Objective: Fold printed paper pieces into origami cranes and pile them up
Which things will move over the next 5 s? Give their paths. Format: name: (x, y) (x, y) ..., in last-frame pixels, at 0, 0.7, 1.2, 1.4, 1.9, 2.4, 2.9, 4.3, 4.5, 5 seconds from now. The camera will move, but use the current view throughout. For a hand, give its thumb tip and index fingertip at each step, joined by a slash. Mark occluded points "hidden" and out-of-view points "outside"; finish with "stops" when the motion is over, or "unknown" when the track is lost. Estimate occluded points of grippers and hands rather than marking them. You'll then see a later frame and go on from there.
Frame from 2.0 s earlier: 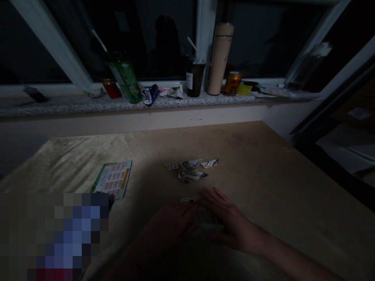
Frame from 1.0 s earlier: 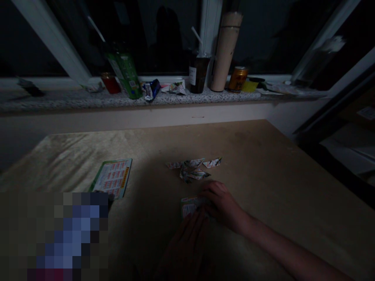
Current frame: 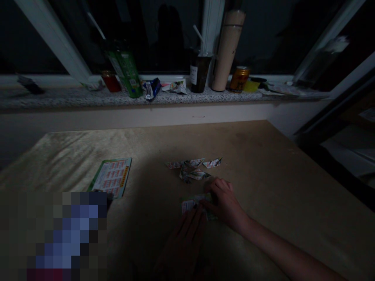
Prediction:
left hand: (209, 262)/(206, 217) (210, 260)/(208, 215) (209, 265)/(211, 220) (210, 267)/(211, 219) (211, 265)/(210, 222) (213, 259)/(211, 218) (208, 263)/(209, 223) (190, 252)/(199, 229) (193, 253)/(198, 229) (191, 254)/(196, 229)
right hand: (204, 201)/(206, 194) (204, 199)/(206, 194) (204, 199)/(205, 194) (204, 199)/(205, 194) (210, 212)/(202, 193) (222, 249)/(212, 218) (220, 250)/(212, 220) (192, 264)/(193, 228) (193, 262)/(192, 227) (200, 260)/(197, 226)

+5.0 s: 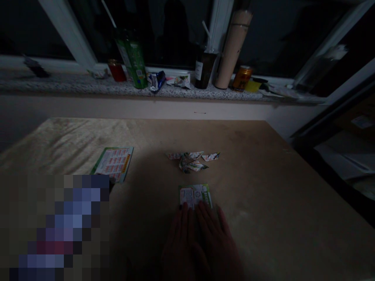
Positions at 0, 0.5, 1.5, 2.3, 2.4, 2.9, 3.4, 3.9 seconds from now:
small green and white printed paper: (196, 197) (196, 198) (197, 199) (195, 209) (195, 209) (196, 209) (196, 206) (194, 205)
left hand: (185, 237)/(192, 212) (185, 237)/(194, 211) (189, 228)/(188, 204) (185, 219)/(192, 199) (188, 226)/(196, 204) (196, 230)/(195, 204) (190, 225)/(194, 211) (189, 229)/(194, 210)
right hand: (193, 241)/(193, 211) (196, 238)/(198, 211) (199, 243)/(199, 218) (209, 235)/(197, 211) (209, 233)/(196, 211) (206, 237)/(195, 200) (206, 227)/(193, 203) (199, 218)/(197, 218)

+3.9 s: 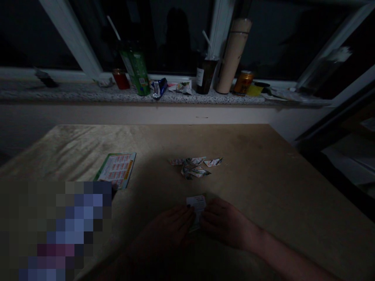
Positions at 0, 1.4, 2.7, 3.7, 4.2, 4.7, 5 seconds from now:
left hand: (191, 238)/(196, 218) (181, 251)/(191, 218) (183, 251)/(191, 215) (184, 250)/(194, 214) (184, 248)/(194, 216) (182, 243)/(191, 213) (178, 240)/(189, 213)
right hand: (201, 227)/(200, 227) (198, 199)/(200, 197) stops

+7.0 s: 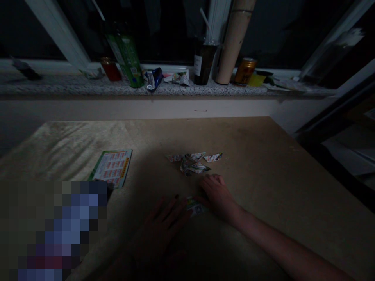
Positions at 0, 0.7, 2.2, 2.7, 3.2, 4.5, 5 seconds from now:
small green and white printed paper: (194, 206) (195, 205) (196, 203) (195, 205) (197, 204) (197, 202) (197, 193)
left hand: (185, 251)/(193, 213) (184, 251)/(193, 215) (176, 246)/(192, 218) (176, 242)/(192, 220) (178, 248)/(194, 216) (185, 234)/(194, 211) (202, 255)/(194, 200)
right hand: (194, 195)/(200, 192) (195, 195)/(200, 192) (202, 250)/(191, 219) (208, 237)/(199, 212) (214, 231)/(204, 211) (213, 231)/(203, 210) (205, 221)/(197, 201)

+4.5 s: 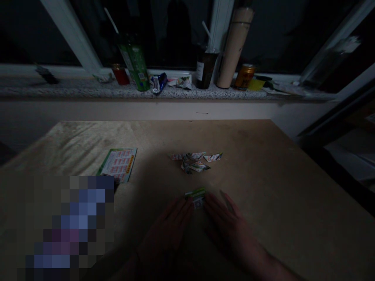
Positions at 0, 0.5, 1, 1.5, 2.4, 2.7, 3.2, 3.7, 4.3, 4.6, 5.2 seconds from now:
small green and white printed paper: (197, 198) (196, 190) (196, 190) (196, 189) (197, 189) (196, 189) (197, 189) (197, 190) (195, 193) stops
left hand: (184, 228)/(194, 207) (200, 246)/(194, 196) (197, 243)/(193, 201) (195, 242)/(192, 199) (195, 241)/(192, 200) (195, 241)/(193, 201) (195, 243)/(193, 202) (194, 233)/(193, 201) (186, 201)/(188, 185) (186, 203)/(195, 190) (188, 217)/(200, 201)
right hand: (211, 226)/(202, 206) (204, 216)/(196, 197) (205, 216)/(195, 198) (208, 212)/(198, 196) (202, 218)/(194, 199) (205, 213)/(199, 197) (212, 207)/(205, 194) (209, 206)/(204, 197) (204, 202)/(199, 201) (203, 199)/(193, 188) (207, 205)/(197, 196)

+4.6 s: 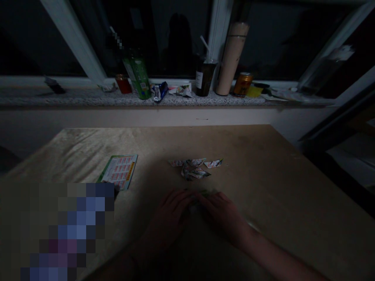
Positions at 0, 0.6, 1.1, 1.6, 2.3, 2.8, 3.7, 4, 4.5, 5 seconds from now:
left hand: (187, 211)/(195, 198) (189, 227)/(200, 209) (191, 247)/(201, 212) (198, 258)/(201, 213) (195, 259)/(200, 209) (196, 259)/(202, 211) (200, 257)/(203, 210) (201, 256)/(202, 210) (202, 257)/(202, 210) (204, 259)/(202, 211)
right hand: (204, 207)/(194, 196) (208, 214)/(197, 204) (213, 214)/(204, 204) (210, 211)/(204, 200) (200, 195)/(204, 195) (200, 192)/(202, 191) (200, 191)/(201, 190) (202, 194)/(202, 189) (207, 233)/(200, 205) (210, 231)/(199, 208)

